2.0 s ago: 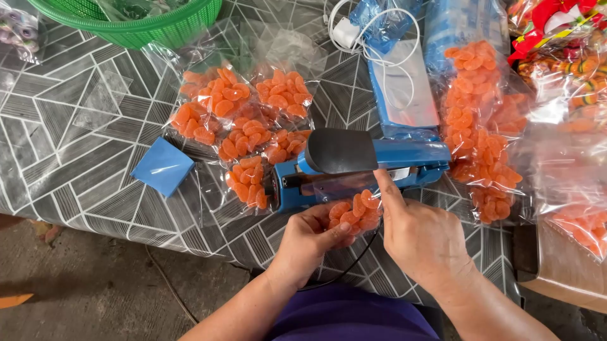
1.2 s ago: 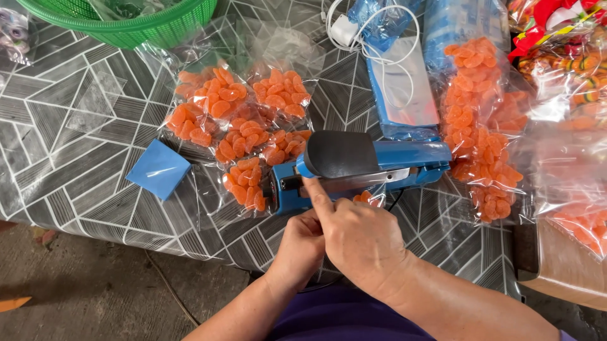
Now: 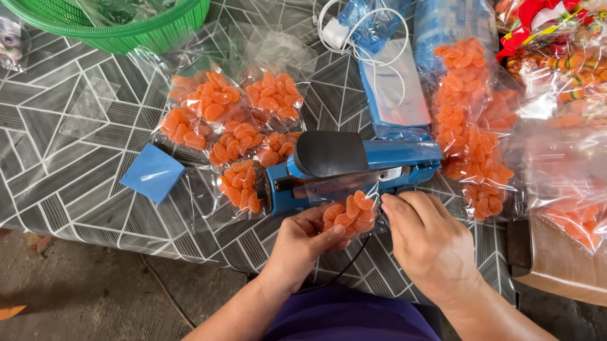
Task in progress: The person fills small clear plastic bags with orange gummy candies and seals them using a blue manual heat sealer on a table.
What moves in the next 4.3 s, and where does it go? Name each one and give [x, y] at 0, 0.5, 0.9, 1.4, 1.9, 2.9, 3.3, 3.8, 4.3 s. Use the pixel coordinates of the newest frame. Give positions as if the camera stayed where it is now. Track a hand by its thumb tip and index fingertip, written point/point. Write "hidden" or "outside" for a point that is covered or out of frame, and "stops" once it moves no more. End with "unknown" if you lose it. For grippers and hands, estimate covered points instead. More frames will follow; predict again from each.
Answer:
clear bag of orange gummies: [348, 212] [349, 213] [351, 214] [348, 214] [349, 216] [353, 219] [358, 212] [338, 251] [325, 238]
left hand: [342, 227]/[345, 213] [343, 228]/[349, 211] [345, 223]/[342, 203] [280, 146]/[271, 169] [345, 148]/[344, 114] [342, 206]/[347, 203] [348, 216]/[353, 211] [306, 226]/[293, 210] [314, 245]/[287, 198]
right hand: [389, 202]/[387, 199] [391, 207]/[379, 168] [388, 219]/[384, 194] [376, 205]/[356, 195] [371, 203]/[359, 203] [361, 208]/[355, 210] [358, 206]/[355, 210] [355, 267]/[343, 241] [350, 237]/[338, 227]

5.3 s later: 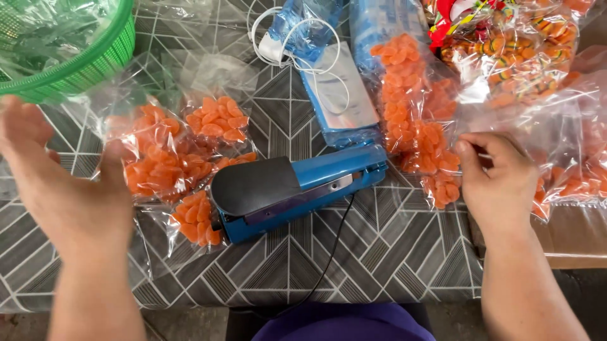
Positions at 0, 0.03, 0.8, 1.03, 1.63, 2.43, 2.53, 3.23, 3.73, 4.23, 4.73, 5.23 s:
clear bag of orange gummies: [397, 53] [397, 53] [410, 195] [417, 284] [292, 276] [292, 240] [292, 240] [294, 238] [293, 251] [299, 242] [299, 243] [309, 217]
left hand: [106, 137]/[21, 109] [114, 140]/[45, 116] [131, 292]/[50, 300] outside/[313, 258] [303, 263]/[320, 250] [307, 245]/[308, 238] [308, 247]/[310, 240] [302, 235]/[312, 231] [305, 248]/[316, 233] [304, 243]/[314, 229] [304, 244]/[315, 223] [303, 250]/[310, 221]
right hand: [462, 142]/[461, 136] [459, 137]/[456, 132] [493, 24]/[483, 27] [411, 168]/[418, 154] [302, 309]/[310, 300] [285, 240]/[256, 199] [273, 230]/[253, 202] [281, 214]/[261, 193] [310, 279]/[274, 237] [288, 239]/[262, 206] [284, 238]/[273, 195] [284, 323]/[261, 278]

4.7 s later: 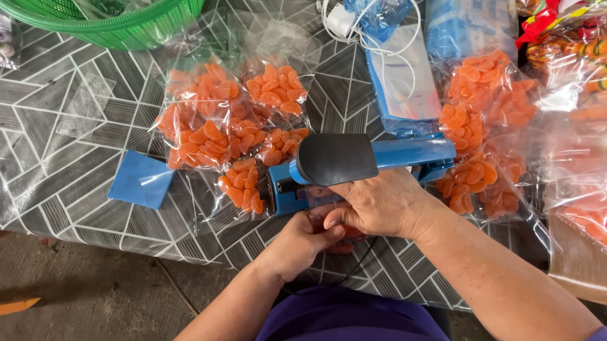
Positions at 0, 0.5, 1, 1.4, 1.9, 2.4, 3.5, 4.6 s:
clear bag of orange gummies: [341, 227] [353, 203] [348, 217] [348, 217] [349, 217] [349, 217] [349, 216] [348, 224]
left hand: [345, 230]/[357, 211] [341, 236]/[351, 208] [344, 228]/[355, 203] [344, 227]/[356, 202] [344, 228]/[356, 201] [344, 228]/[356, 201] [348, 232]/[358, 201] [356, 241]/[362, 204]
right hand: [326, 221]/[320, 176] [332, 303]/[315, 255] [393, 74]/[348, 49] [333, 103]/[323, 68] [318, 110]/[322, 82] [313, 108]/[324, 115] [316, 112]/[324, 121] [322, 105]/[330, 109]

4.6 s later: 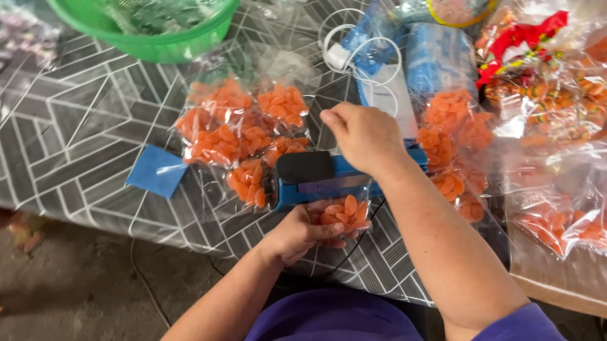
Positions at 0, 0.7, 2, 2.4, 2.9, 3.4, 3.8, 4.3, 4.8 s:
clear bag of orange gummies: [341, 216] [345, 213] [338, 211] [325, 212] [344, 213] [346, 214] [349, 213] [344, 215] [346, 216]
left hand: [348, 228]/[354, 201] [345, 230]/[354, 204] [342, 235]/[351, 206] [341, 238]/[348, 219] [343, 236]/[354, 204] [347, 229]/[351, 201] [352, 227]/[354, 205] [294, 150]/[285, 169] [324, 152]/[324, 149]
right hand: [325, 113]/[330, 119] [375, 225]/[370, 199] [349, 205]/[356, 210] [343, 213]/[327, 175] [388, 202]/[384, 186] [392, 210]/[382, 175] [385, 210]/[388, 176] [362, 215]/[361, 217] [363, 213]/[360, 219]

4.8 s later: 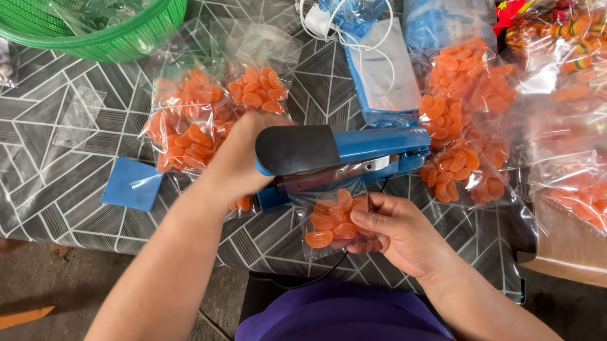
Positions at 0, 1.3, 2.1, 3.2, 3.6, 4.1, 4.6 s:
clear bag of orange gummies: [335, 216] [344, 214] [349, 220] [331, 235] [338, 241] [185, 240] [186, 130]
left hand: [299, 148]/[300, 143] [330, 217]/[334, 209] [352, 201]/[346, 180] [313, 214]/[306, 199] [331, 251]/[313, 211] [123, 209]/[120, 219] [133, 130]/[93, 114]
right hand: [353, 212]/[352, 217] [348, 213]/[339, 208] [351, 212]/[340, 211] [342, 240]/[328, 231] [347, 242]/[344, 248] [467, 184]/[459, 176] [504, 106]/[510, 105]

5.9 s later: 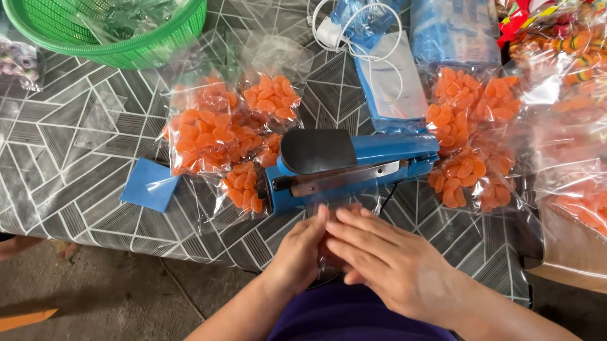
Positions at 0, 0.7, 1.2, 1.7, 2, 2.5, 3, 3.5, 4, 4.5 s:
clear bag of orange gummies: [332, 244] [345, 221] [337, 229] [335, 228] [341, 215] [358, 218] [352, 217] [347, 223] [351, 219] [329, 215]
left hand: [324, 208]/[358, 211] [354, 227]/[358, 212] [341, 204]/[351, 212] [319, 201]/[349, 203] [349, 229]/[350, 203] [345, 207]/[360, 201] [322, 200]/[353, 203] [317, 196]/[345, 191] [353, 231]/[350, 207] [350, 227]/[349, 212]
right hand: [343, 272]/[331, 238] [324, 190]/[332, 186] [335, 215]/[322, 196] [347, 264]/[327, 205] [359, 245]/[337, 199] [367, 203]/[364, 201] [381, 196]/[376, 207] [362, 195]/[359, 197] [367, 174]/[356, 193] [331, 264]/[316, 200]

